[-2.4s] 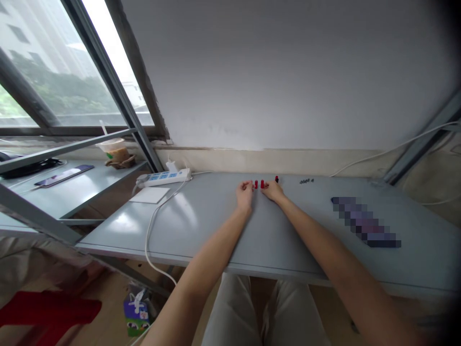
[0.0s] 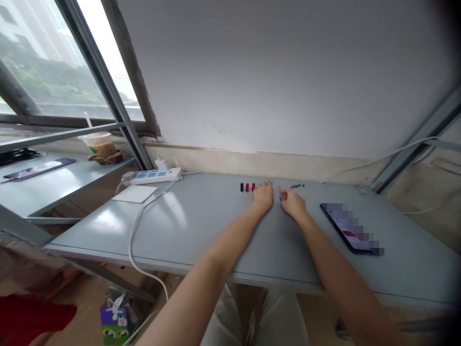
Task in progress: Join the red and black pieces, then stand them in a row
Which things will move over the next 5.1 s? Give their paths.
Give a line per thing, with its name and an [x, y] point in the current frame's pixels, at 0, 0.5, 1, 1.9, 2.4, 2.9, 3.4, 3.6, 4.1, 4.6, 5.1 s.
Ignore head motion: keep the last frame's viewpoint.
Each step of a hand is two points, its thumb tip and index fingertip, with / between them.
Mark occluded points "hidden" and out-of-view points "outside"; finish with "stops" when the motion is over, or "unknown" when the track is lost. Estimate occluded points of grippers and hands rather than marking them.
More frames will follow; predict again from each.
small black block piece: hidden [268, 193] [259, 193] [263, 195] [264, 196] [264, 188] [258, 186] stops
small red block piece: [268, 183] [268, 183] [268, 183] [268, 183] [268, 183] [268, 183] [268, 183] [268, 183] [267, 183] [267, 189] [262, 200]
left hand: [268, 190]/[269, 181] [265, 194]/[266, 192] [256, 195]/[256, 194] [260, 197]/[259, 196] [259, 196]/[258, 194] [245, 187]/[247, 188] [249, 191]/[251, 193] [256, 197]/[258, 198] [259, 202]/[262, 204] [261, 201]/[261, 189] [259, 199]/[261, 197]
right hand: [282, 198]/[280, 196] [281, 197]/[280, 196] [273, 199]/[271, 198] [272, 196]/[269, 195] [269, 199]/[266, 197] [262, 194]/[262, 193] [258, 194]/[260, 192] [270, 190]/[272, 190] [265, 188]/[269, 187] [266, 194]/[267, 193] [266, 203]/[265, 203]

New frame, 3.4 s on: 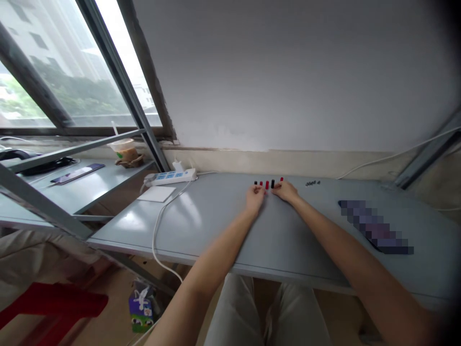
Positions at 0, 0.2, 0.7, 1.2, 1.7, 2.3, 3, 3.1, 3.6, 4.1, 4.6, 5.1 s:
small red block piece: [282, 180] [282, 180] [281, 180] [282, 186] [277, 197] [279, 194] [284, 191] [285, 188] stops
left hand: [263, 188]/[265, 190] [271, 194]/[272, 195] [274, 199]/[276, 201] [276, 198]/[276, 187] [273, 196]/[276, 195] [275, 192]/[277, 192] [277, 197]/[276, 191] [275, 197]/[276, 192] [276, 200]/[278, 196] [279, 207]/[280, 203] [279, 208]/[280, 203] [272, 200]/[271, 202]
right hand: [272, 191]/[274, 190] [283, 187]/[285, 187] [278, 186]/[282, 184] [280, 191]/[281, 190] [281, 200]/[279, 200] [285, 199]/[283, 197] [284, 196]/[285, 195] [284, 194]/[285, 194] [280, 192]/[284, 192] [282, 196]/[285, 191] stops

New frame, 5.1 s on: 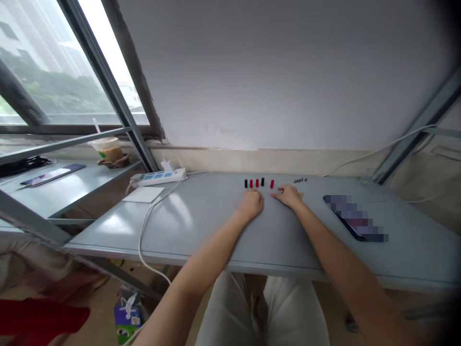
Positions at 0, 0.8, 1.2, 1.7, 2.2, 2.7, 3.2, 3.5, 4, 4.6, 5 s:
small red block piece: [272, 184] [269, 189] [266, 192] [264, 191] [265, 192] [273, 178] stops
left hand: [262, 198]/[261, 200] [266, 193]/[265, 179] [261, 190]/[263, 189] [261, 191]/[262, 190] [264, 191]/[264, 190] [270, 199]/[268, 202] [271, 200]/[268, 202] [271, 200]/[269, 203] [270, 201]/[268, 203] [264, 198]/[262, 200] [257, 199]/[256, 199]
right hand: [271, 194]/[278, 190] [267, 192]/[268, 194] [265, 193]/[265, 193] [267, 193]/[263, 191] [262, 194]/[263, 197] [272, 181]/[274, 182] [271, 181]/[272, 183] [272, 181]/[273, 182] [272, 182]/[274, 182] [276, 183]/[275, 184] [270, 192]/[273, 193]

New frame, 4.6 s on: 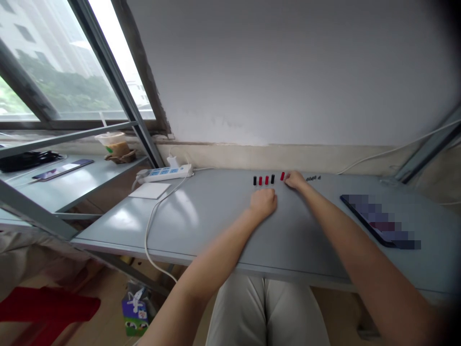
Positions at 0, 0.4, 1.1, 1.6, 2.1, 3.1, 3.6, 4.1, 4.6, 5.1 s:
small black block piece: [272, 179] [272, 179] [272, 180] [277, 193] [277, 192] [275, 193] [269, 188] [276, 194] [278, 191] [287, 186]
left hand: [274, 196]/[272, 198] [267, 197]/[265, 197] [270, 197]/[266, 198] [271, 190]/[272, 190] [273, 186]/[269, 190] [270, 183]/[268, 193] [264, 179]/[265, 193] [277, 194]/[278, 191] [280, 192]/[278, 190] [278, 195]/[278, 195]
right hand: [286, 181]/[285, 181] [279, 189]/[283, 191] [271, 186]/[272, 185] [279, 196]/[280, 196] [280, 195]/[282, 194] [279, 196]/[278, 194] [283, 195]/[283, 193] [280, 196]/[276, 195] [278, 197]/[277, 197] [284, 189]/[286, 190]

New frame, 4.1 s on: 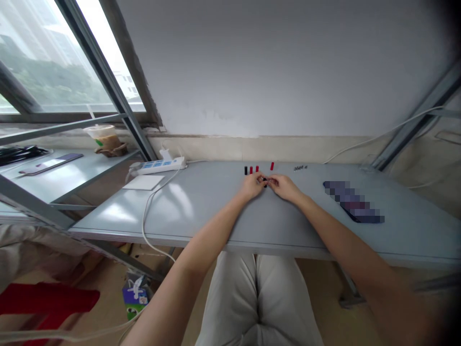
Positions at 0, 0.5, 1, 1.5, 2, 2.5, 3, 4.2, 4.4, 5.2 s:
small black block piece: [264, 182] [266, 178] [275, 174] [272, 170] stops
left hand: [266, 182]/[266, 180] [268, 180]/[266, 178] [266, 183]/[267, 183] [267, 188]/[265, 191] [268, 189]/[266, 192] [269, 189]/[267, 192] [269, 190]/[267, 192] [259, 179]/[255, 161] [257, 172]/[258, 170] [260, 177]/[264, 175]
right hand: [268, 183]/[265, 183] [267, 185]/[266, 185] [272, 178]/[275, 179] [271, 174]/[274, 175] [272, 171]/[274, 174] [272, 171]/[273, 173] [279, 173]/[277, 173] [276, 178]/[276, 181] [275, 179]/[275, 183] [271, 174]/[271, 177]

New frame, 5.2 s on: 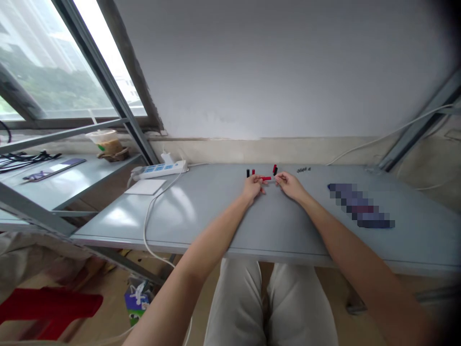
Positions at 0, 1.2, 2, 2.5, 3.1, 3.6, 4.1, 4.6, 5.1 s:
small red block piece: [265, 179] [260, 175] [275, 173] hidden hidden [275, 172] stops
small red block piece: [254, 172] [254, 172] [254, 172] [254, 172] [254, 172] [254, 172] [261, 175] [269, 178] [264, 176]
left hand: [263, 180]/[266, 178] [264, 177]/[263, 178] [274, 178]/[273, 176] [275, 177]/[273, 174] [276, 177]/[274, 174] [258, 187]/[256, 174] [257, 179]/[253, 169] [263, 177]/[268, 175] [259, 176]/[263, 174]

